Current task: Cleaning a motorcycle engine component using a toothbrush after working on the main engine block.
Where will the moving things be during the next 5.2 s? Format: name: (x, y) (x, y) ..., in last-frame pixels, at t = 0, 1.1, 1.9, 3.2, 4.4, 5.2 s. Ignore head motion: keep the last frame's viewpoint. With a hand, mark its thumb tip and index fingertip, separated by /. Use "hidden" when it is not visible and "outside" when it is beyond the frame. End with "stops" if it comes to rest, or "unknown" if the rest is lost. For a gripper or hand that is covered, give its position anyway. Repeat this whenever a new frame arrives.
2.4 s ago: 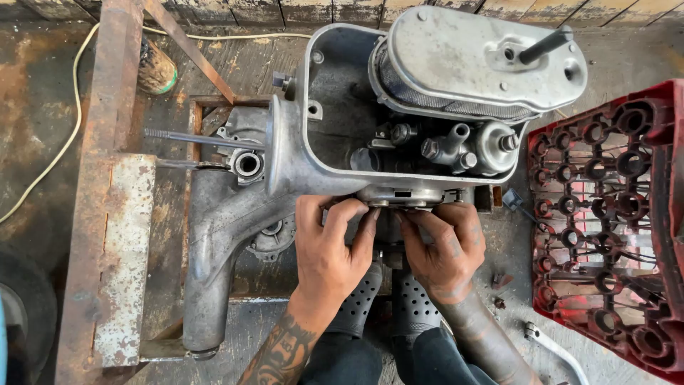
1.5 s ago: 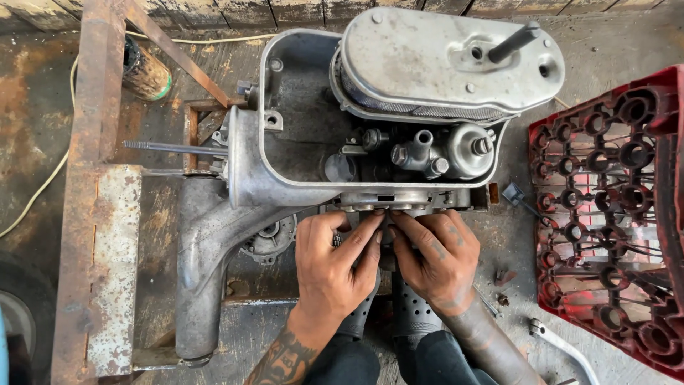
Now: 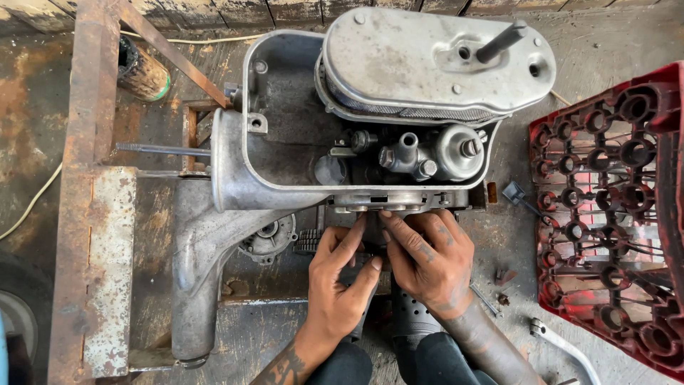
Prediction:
left hand: (378, 264)/(370, 220) (373, 270)/(369, 222) (372, 280)/(374, 220) stops
right hand: (392, 231)/(384, 211) (392, 232)/(380, 211) (391, 230)/(381, 212) (395, 237)/(399, 215) (373, 269)/(373, 242) (388, 255)/(399, 218)

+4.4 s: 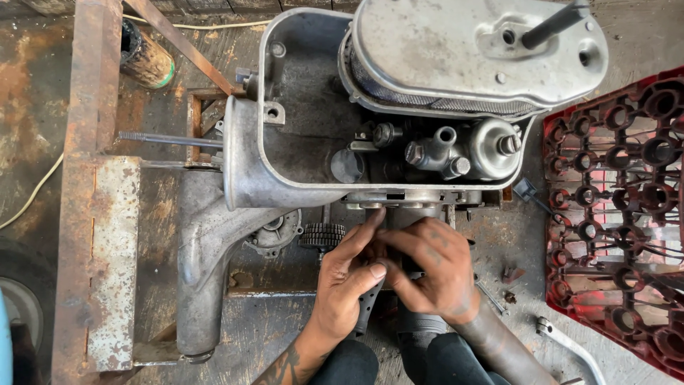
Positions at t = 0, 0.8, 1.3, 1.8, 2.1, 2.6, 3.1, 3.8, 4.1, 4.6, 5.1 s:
small round metal disc: hidden hidden hidden hidden (388, 221) hidden hidden hidden hidden (286, 277) (318, 367)
left hand: (378, 275)/(386, 215) (379, 274)/(387, 217) (378, 272)/(388, 216) (378, 272)/(389, 213) (360, 267)/(371, 217) (324, 264)/(332, 234) (301, 281)/(291, 269) (297, 283)/(290, 264) (298, 286)/(289, 263) (284, 282)/(285, 266) outside
right hand: (382, 264)/(383, 236) (398, 249)/(411, 212) (386, 259)/(384, 244) (393, 256)/(390, 243) (396, 254)/(392, 242) (402, 254)/(400, 243) (404, 256)/(404, 249) (397, 255)/(397, 250) (398, 257)/(398, 251) (447, 258)/(439, 253) outside

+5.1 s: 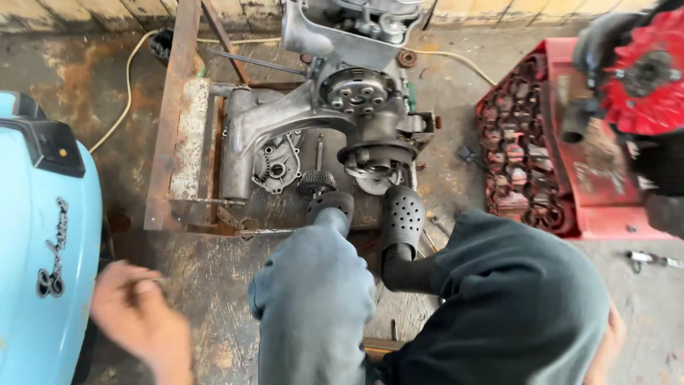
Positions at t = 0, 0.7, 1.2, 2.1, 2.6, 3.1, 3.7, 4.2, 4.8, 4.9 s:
small round metal disc: (332, 282) (406, 348) (398, 300) (405, 296) (379, 282) (377, 281) (363, 273) (354, 266) (349, 271) (344, 268)
round aluminium clutch cover: (376, 179) (376, 179) (376, 179) (376, 179) (376, 179) (355, 198) (375, 232) (377, 238) (376, 242) (365, 240)
left hand: (155, 289)/(160, 285) outside/(451, 377) (403, 308)/(411, 288) (389, 292)/(388, 285) (362, 273)/(365, 269) (363, 271)/(364, 267) (357, 267)/(357, 263) (348, 261)/(348, 256) (343, 263)/(343, 260) (338, 262)/(339, 259)
right hand: (614, 296)/(609, 287) outside/(419, 371) (406, 309)/(406, 296) (397, 290)/(396, 293) (419, 240)/(428, 219) (416, 239)/(415, 226) (418, 260)/(408, 262) (396, 276)/(395, 271) (397, 284)/(401, 276) (405, 291)/(413, 264)

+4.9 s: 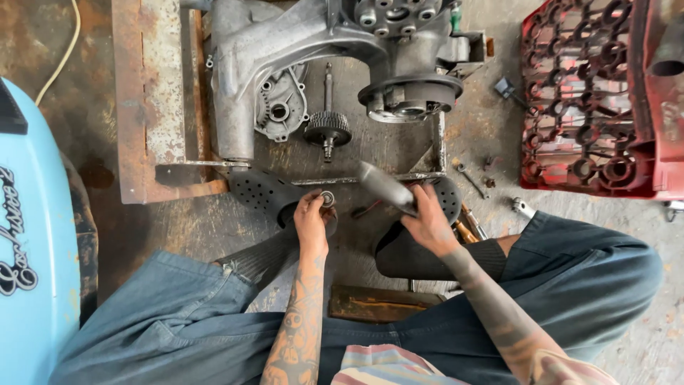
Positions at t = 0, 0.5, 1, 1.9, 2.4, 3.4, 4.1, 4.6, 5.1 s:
small round metal disc: (326, 199) hidden hidden (333, 240) stops
round aluminium clutch cover: (385, 187) (386, 204) (422, 185) (294, 189) (284, 219) (147, 339) outside (276, 180) (153, 85)
red toothbrush: (367, 209) (367, 209) (367, 209) (385, 186) (371, 216) (365, 212) (558, 244) (566, 187) (263, 83)
left hand: (320, 198)/(321, 193) (340, 208)/(345, 203) (335, 241)/(339, 231) (294, 226)/(269, 196) (273, 254)/(256, 216) outside/(99, 338) outside outside/(132, 128) outside/(75, 28)
right hand: (404, 218)/(410, 186) (409, 232)/(416, 226) (451, 207)/(445, 201) (398, 205)/(388, 183) (382, 205)/(383, 204) (392, 218)/(382, 199) (551, 258)/(539, 272) (554, 234)/(506, 209) (314, 124)/(302, 91)

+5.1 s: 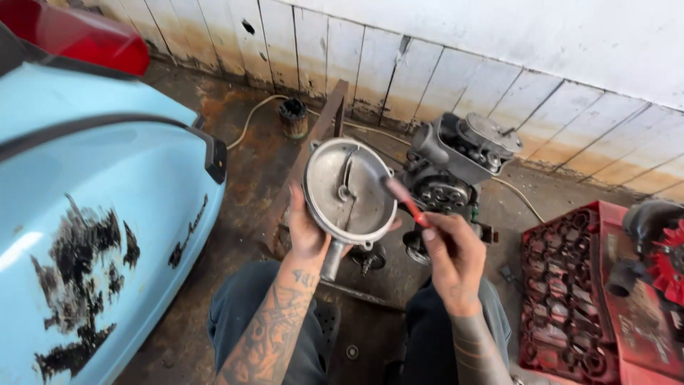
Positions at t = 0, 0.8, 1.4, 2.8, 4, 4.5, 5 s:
round aluminium clutch cover: (351, 191) (337, 205) (356, 220) (341, 215) (361, 221) (360, 220) (356, 215)
red toothbrush: (413, 209) (405, 200) (397, 207) (383, 232) (381, 260) (388, 266) (391, 263)
left hand: (295, 187)/(337, 164) (327, 236)/(337, 182) (351, 249)/(352, 168) (294, 223)/(330, 191) (361, 263)/(358, 173) (364, 265)/(357, 171) (360, 256)/(347, 170)
right hand: (424, 231)/(422, 216) (426, 213)/(423, 199) (424, 227)/(421, 211) (414, 254)/(406, 244) (414, 272)/(400, 260) (420, 274)/(408, 268) (427, 275)/(417, 273)

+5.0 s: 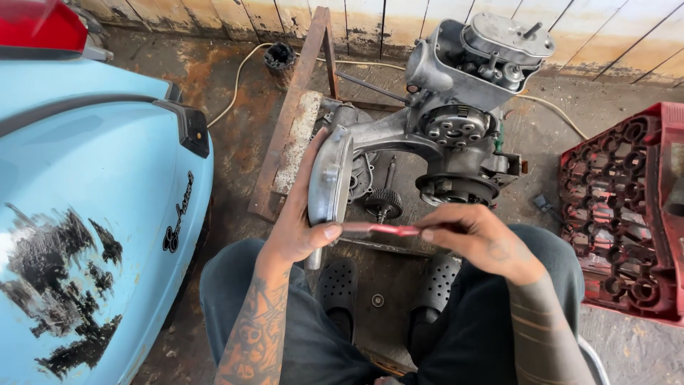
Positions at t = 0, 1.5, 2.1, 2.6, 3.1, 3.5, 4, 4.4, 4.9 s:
round aluminium clutch cover: (330, 184) (368, 186) (358, 182) (365, 197) (366, 197) (362, 198) (360, 196) (350, 184) (350, 191)
red toothbrush: (385, 229) (407, 172) (391, 201) (394, 200) (398, 205) (406, 187) (404, 186) (386, 197) (406, 185)
left hand: (338, 230)/(314, 133) (325, 171)/(365, 161) (341, 195)/(351, 143) (334, 215)/(351, 168) (339, 216)/(363, 170) (300, 195)/(350, 176) (300, 192)/(345, 178) (305, 194)/(345, 162) (303, 209)/(339, 179)
right hand: (426, 237)/(415, 235) (438, 196)/(428, 185) (430, 215)/(417, 200) (431, 221)/(418, 212) (436, 221)/(423, 213) (442, 210)/(430, 200) (443, 211)/(430, 200) (418, 232)/(405, 215) (441, 216)/(433, 201)

